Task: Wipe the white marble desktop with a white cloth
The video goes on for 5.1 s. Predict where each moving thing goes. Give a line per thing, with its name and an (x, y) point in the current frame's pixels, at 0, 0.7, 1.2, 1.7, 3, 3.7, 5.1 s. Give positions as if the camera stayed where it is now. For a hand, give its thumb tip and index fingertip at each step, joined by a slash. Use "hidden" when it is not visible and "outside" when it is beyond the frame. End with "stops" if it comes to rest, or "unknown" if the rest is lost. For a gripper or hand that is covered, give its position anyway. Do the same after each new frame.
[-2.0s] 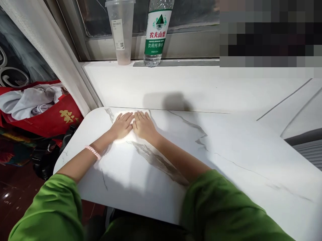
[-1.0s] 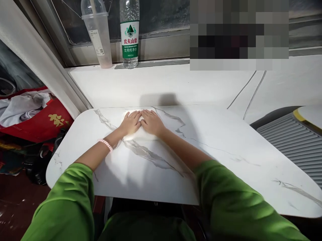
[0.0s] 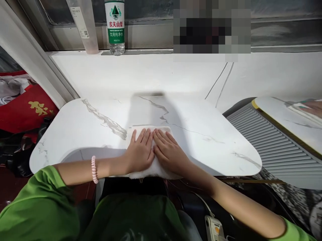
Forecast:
white folded cloth: (151, 150) (147, 109) (168, 146) (168, 120) (226, 142) (191, 102) (174, 104)
left hand: (154, 148)/(153, 133) (147, 107)/(148, 99) (171, 145)/(169, 131) (169, 117)/(168, 109) (237, 143)/(227, 127) (198, 97)/(195, 92) (174, 101)/(176, 95)
right hand: (155, 146)/(151, 133) (149, 105)/(146, 100) (173, 144)/(167, 131) (172, 116)/(166, 109) (237, 140)/(223, 127) (200, 98)/(193, 93) (178, 101)/(175, 97)

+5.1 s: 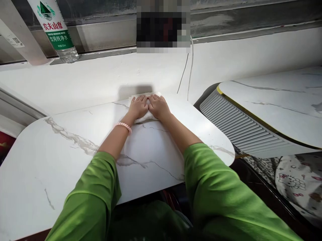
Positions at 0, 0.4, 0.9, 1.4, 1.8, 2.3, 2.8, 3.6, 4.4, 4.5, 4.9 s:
white folded cloth: (147, 107) (146, 118) (145, 159) (128, 112) (129, 131) (118, 153) (107, 117) (65, 135) (79, 126) (94, 122) (152, 108)
left hand: (146, 104)/(147, 98) (146, 115)/(145, 106) (146, 158)/(146, 141) (126, 111)/(126, 103) (129, 131)/(128, 120) (118, 153)/(117, 138) (104, 118)/(106, 109) (60, 136)/(64, 126) (78, 122)/(75, 117) (94, 117)/(90, 112) (155, 104)/(152, 98)
right hand: (151, 104)/(147, 99) (149, 115)/(146, 107) (148, 157)/(143, 141) (130, 109)/(127, 104) (132, 130)/(130, 120) (120, 150)/(116, 139) (109, 115)/(106, 111) (61, 134)/(64, 126) (82, 120)/(74, 117) (99, 115)/(90, 112) (158, 103)/(152, 98)

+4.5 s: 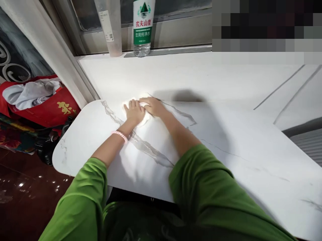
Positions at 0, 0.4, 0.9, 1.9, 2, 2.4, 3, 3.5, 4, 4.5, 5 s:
white folded cloth: (138, 111) (210, 114) (229, 130) (90, 158) (106, 163) (208, 167) (268, 163) (233, 114) (234, 139) (213, 168) (203, 112)
left hand: (141, 107)/(137, 101) (218, 111)/(215, 103) (226, 127)/(233, 121) (93, 158)/(90, 144) (109, 162)/(105, 145) (220, 172)/(213, 149) (276, 163)/(268, 144) (238, 112)/(236, 102) (236, 140)/(236, 126) (221, 172)/(219, 150) (209, 111)/(207, 102)
right hand: (145, 106)/(137, 101) (223, 111)/(214, 103) (230, 128)/(230, 122) (93, 158)/(90, 146) (109, 162)/(103, 147) (219, 171)/(208, 152) (284, 165)/(266, 145) (241, 111)/(236, 102) (240, 141)/(235, 125) (223, 171)/(218, 149) (210, 111)/(208, 102)

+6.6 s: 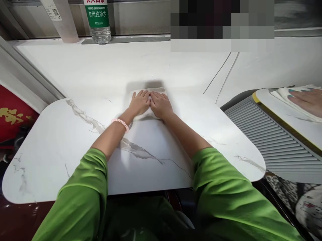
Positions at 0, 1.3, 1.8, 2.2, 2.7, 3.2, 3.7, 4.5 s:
white folded cloth: (149, 104) (134, 134) (125, 103) (125, 115) (125, 171) (108, 127) (105, 111) (39, 181)
left hand: (149, 99)/(150, 93) (134, 132)/(137, 119) (124, 101)/(127, 94) (124, 112)/(126, 103) (127, 169)/(129, 149) (107, 124)/(110, 113) (103, 111)/(107, 101) (35, 182)/(36, 162)
right hand: (152, 101)/(150, 94) (137, 133)/(134, 118) (128, 101)/(126, 93) (129, 112)/(126, 100) (126, 172)/(124, 148) (110, 126)/(109, 112) (106, 110)/(105, 99) (36, 185)/(35, 158)

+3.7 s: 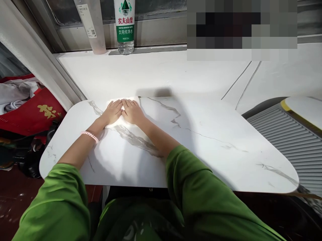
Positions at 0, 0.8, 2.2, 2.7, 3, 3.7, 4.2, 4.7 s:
white folded cloth: (122, 111) (68, 165) (104, 168) (112, 119) (123, 107) (132, 156) (135, 126) (141, 111)
left hand: (121, 111)/(124, 103) (65, 166)/(67, 148) (102, 164)/(105, 146) (111, 117)/(114, 110) (122, 104)/(125, 98) (134, 152)/(134, 138) (135, 124)/(137, 115) (141, 108)/(142, 101)
right hand: (124, 111)/(124, 101) (65, 168)/(65, 146) (103, 166)/(101, 146) (115, 117)/(113, 108) (126, 103)/(125, 99) (135, 153)/(133, 136) (139, 124)/(136, 115) (145, 109)/(142, 102)

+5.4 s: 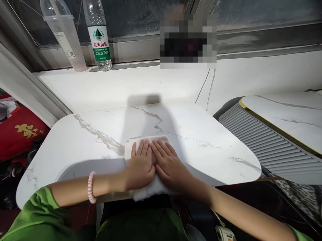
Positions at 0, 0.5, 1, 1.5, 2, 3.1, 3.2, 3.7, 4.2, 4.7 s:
white folded cloth: (150, 165) (144, 117) (152, 140) (176, 152) (165, 122) (205, 132) (200, 127) (185, 110) (183, 120) (184, 158)
left hand: (152, 161)/(153, 144) (143, 114)/(144, 107) (154, 138)/(153, 126) (183, 153)/(178, 137) (168, 120)/(167, 112) (212, 133)/(206, 121) (206, 126)/(201, 116) (189, 106)/(187, 100) (188, 117)/(185, 109) (191, 158)/(188, 142)
right hand: (155, 161)/(148, 143) (147, 113)/(143, 108) (156, 136)/(153, 126) (184, 149)/(175, 135) (170, 119)/(166, 112) (214, 131)/(204, 121) (208, 125)/(199, 116) (191, 105)/(187, 100) (190, 117)/(184, 109) (194, 157)/(188, 141)

